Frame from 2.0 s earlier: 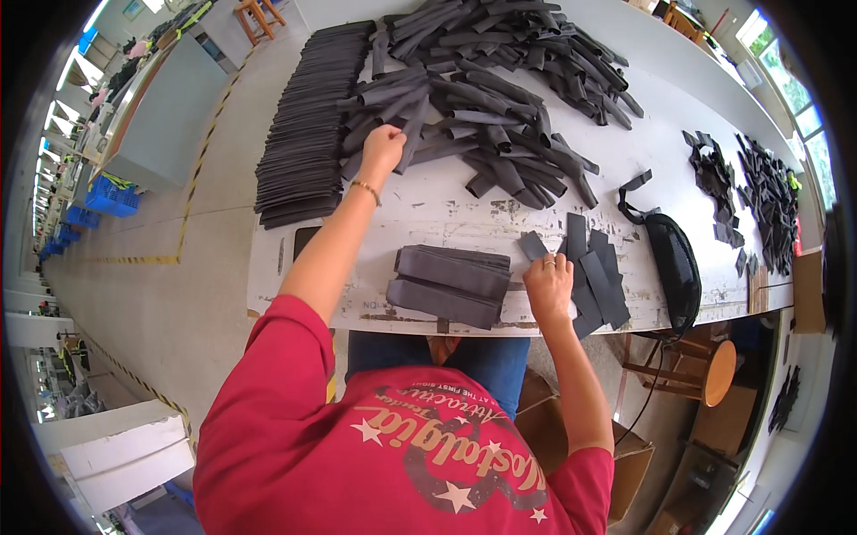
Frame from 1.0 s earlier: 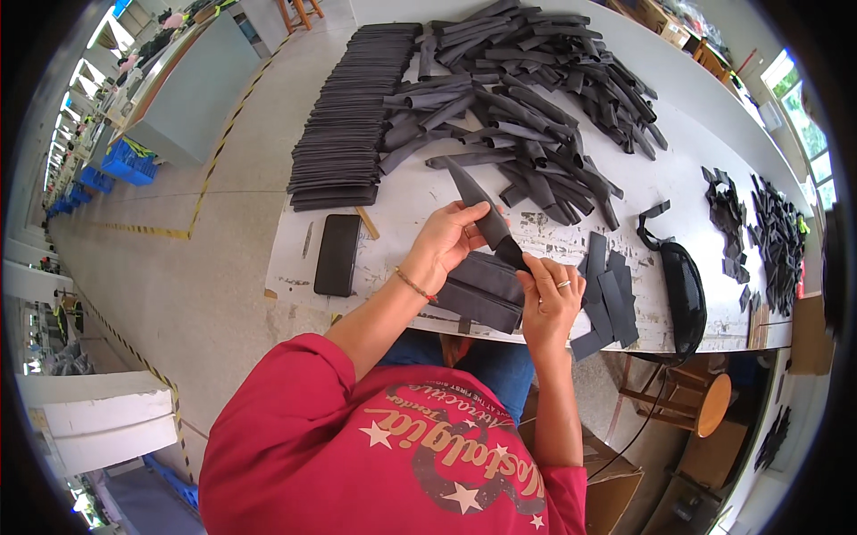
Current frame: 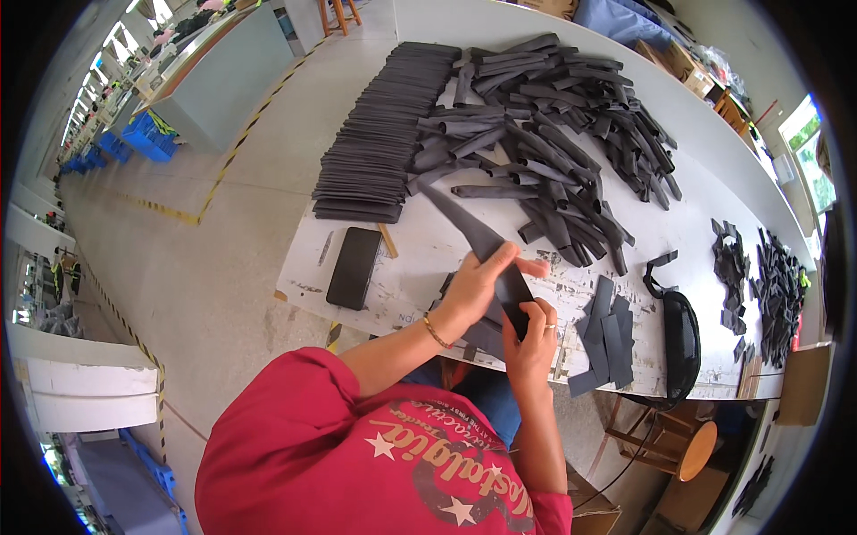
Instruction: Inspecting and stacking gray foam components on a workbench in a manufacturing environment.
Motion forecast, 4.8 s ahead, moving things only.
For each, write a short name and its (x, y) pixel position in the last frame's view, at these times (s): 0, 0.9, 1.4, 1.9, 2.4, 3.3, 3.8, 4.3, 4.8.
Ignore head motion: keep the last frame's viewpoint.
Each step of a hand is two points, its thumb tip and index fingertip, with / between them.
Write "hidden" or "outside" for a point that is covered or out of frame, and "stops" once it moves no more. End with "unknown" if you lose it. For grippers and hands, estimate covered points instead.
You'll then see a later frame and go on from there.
gray fabric sleeve: (471, 230) (473, 238) (480, 250) (481, 256) (472, 259) (473, 260) (478, 271) (488, 269) (483, 285)
left hand: (513, 245)/(522, 259) (501, 239)/(511, 252) (516, 264)/(523, 283) (491, 235)/(514, 239) (486, 247)/(509, 250) (492, 254)/(515, 255) (465, 223)/(490, 224) (438, 214)/(467, 211) (441, 222)/(472, 226)
right hand: (510, 316)/(525, 300) (508, 321)/(513, 317) (508, 322)/(513, 321) (515, 325)/(523, 323) (518, 322)/(523, 322) (510, 321)/(515, 319) (511, 325)/(516, 323) (529, 308)/(532, 305) (527, 297)/(518, 306)

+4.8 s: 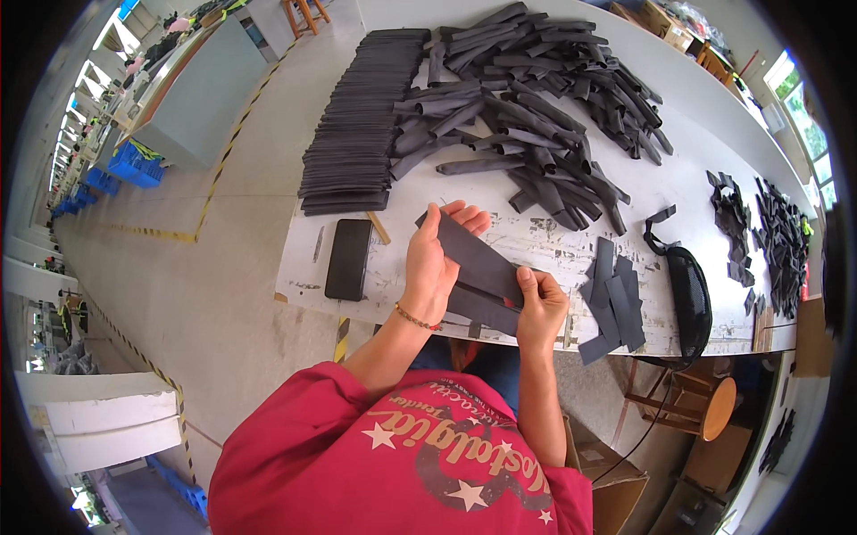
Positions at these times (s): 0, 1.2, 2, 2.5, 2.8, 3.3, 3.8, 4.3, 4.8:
gray fabric sleeve: (475, 258) (467, 248) (475, 306) (481, 307) (492, 313) stops
gray fabric sleeve: (479, 166) (479, 166) (479, 166) (479, 166) (479, 166) (483, 163) (465, 190) (462, 200) (493, 211)
flat black insert strip: (603, 262) (603, 262) (603, 262) (603, 262) (603, 262) (603, 257) (593, 243) (528, 265) (518, 279)
left hand: (427, 202)/(460, 201) (443, 199)/(455, 196) (449, 277)/(450, 269) (450, 302)/(431, 270) (453, 250)/(445, 229) (469, 159)/(466, 157) (461, 186)/(461, 183) (462, 195)/(466, 195) (494, 206)/(499, 206)
right hand: (525, 266)/(516, 278) (509, 280)/(513, 282) (523, 325)/(529, 329) (520, 320)/(535, 315) (563, 310)/(570, 307) (595, 266)/(604, 267) (603, 259)/(604, 254) (521, 283)/(540, 269) (513, 293)/(526, 269)

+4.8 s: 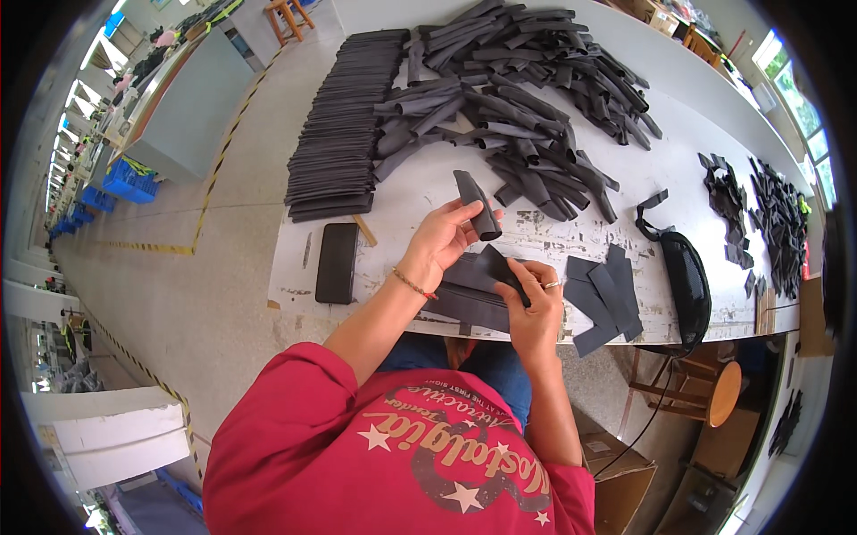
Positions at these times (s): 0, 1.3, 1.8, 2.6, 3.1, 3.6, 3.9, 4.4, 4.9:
gray fabric sleeve: (477, 206) (453, 199) (442, 207) (459, 219) (453, 229) (453, 228) (446, 222) (478, 244) (483, 245)
left hand: (477, 201)/(482, 200) (503, 226)/(496, 204) (482, 215)/(502, 221) (478, 209)/(504, 208) (482, 228)/(506, 226) (476, 221)/(508, 216) (460, 210)/(495, 201) (423, 199)/(454, 198) (443, 228)/(430, 203)
right hand: (500, 287)/(511, 262) (502, 269)/(525, 240) (503, 282)/(512, 269) (515, 286)/(522, 284) (508, 285)/(514, 284) (495, 275)/(507, 272) (523, 267)/(528, 254) (525, 278)/(532, 275) (533, 280)/(538, 281)

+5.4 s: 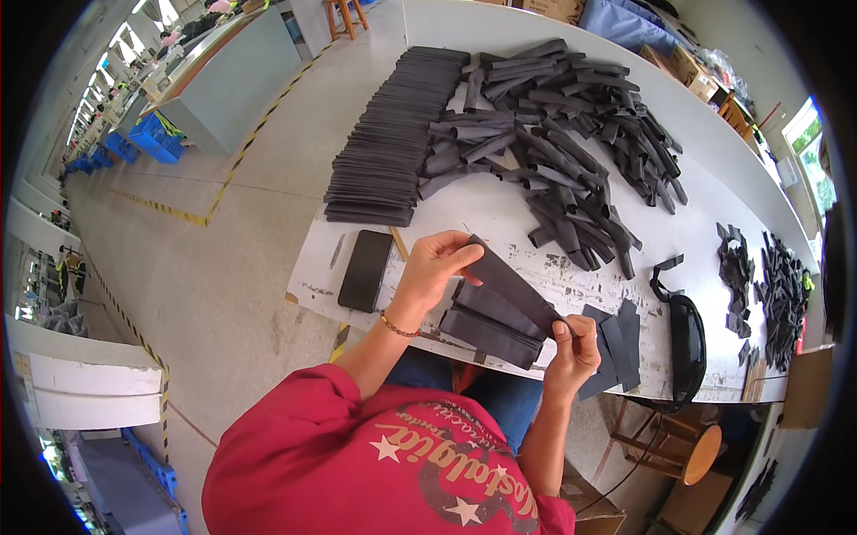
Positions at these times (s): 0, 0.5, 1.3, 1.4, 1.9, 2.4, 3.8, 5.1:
gray fabric sleeve: (512, 285) (515, 295) (517, 281) (508, 280) (518, 283) (511, 309) (502, 310) (502, 310)
gray fabric sleeve: hidden hidden hidden hidden hidden hidden (499, 198) (540, 226)
flat black insert strip: hidden hidden (628, 320) (628, 320) (628, 320) (628, 320) (635, 320) (524, 296)
left hand: (477, 250)/(479, 230) (477, 257)/(483, 253) (482, 258)/(492, 247) (499, 263)/(513, 253) (496, 251)/(509, 252) (490, 272)/(486, 267) (490, 197)/(501, 209) (533, 262)/(529, 245)
right hand: (556, 322)/(561, 325) (559, 324)/(563, 327) (551, 311)/(550, 315) (544, 311)/(545, 317) (560, 312)/(561, 319) (551, 331)/(560, 334) (625, 337)/(628, 319) (510, 316)/(530, 289)

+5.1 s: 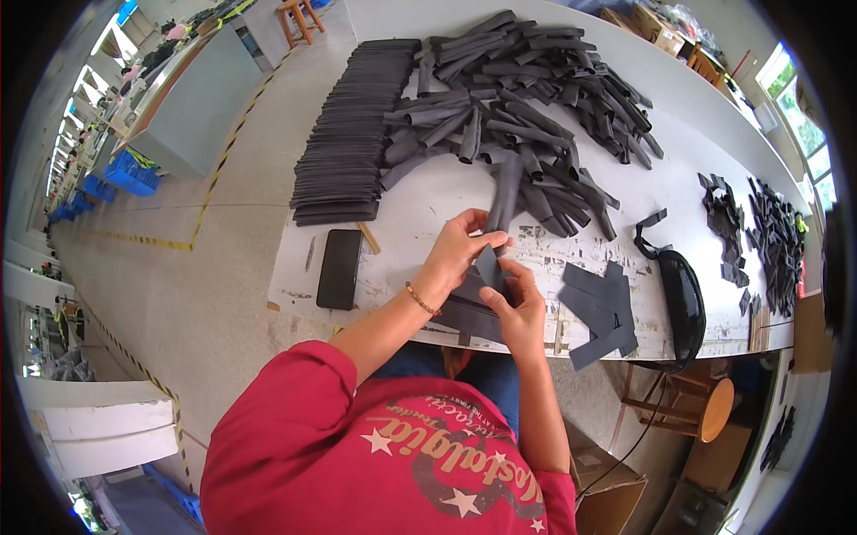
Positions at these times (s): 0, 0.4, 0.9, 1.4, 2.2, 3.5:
gray fabric sleeve: (503, 198) (494, 206) (488, 226) (454, 213) (460, 218) (439, 216)
flat black insert strip: (490, 272) (487, 274) (516, 294) (515, 293) (511, 284) (497, 281)
left hand: (501, 235)/(496, 219) (492, 229)/(498, 222) (488, 240)/(508, 227) (463, 221)/(474, 207) (471, 218)/(474, 217) (486, 232)/(508, 234)
right hand: (484, 294)/(502, 263) (490, 297)/(494, 265) (529, 300)/(505, 269) (512, 315)/(523, 279) (510, 299)/(519, 276) (499, 301)/(513, 294)

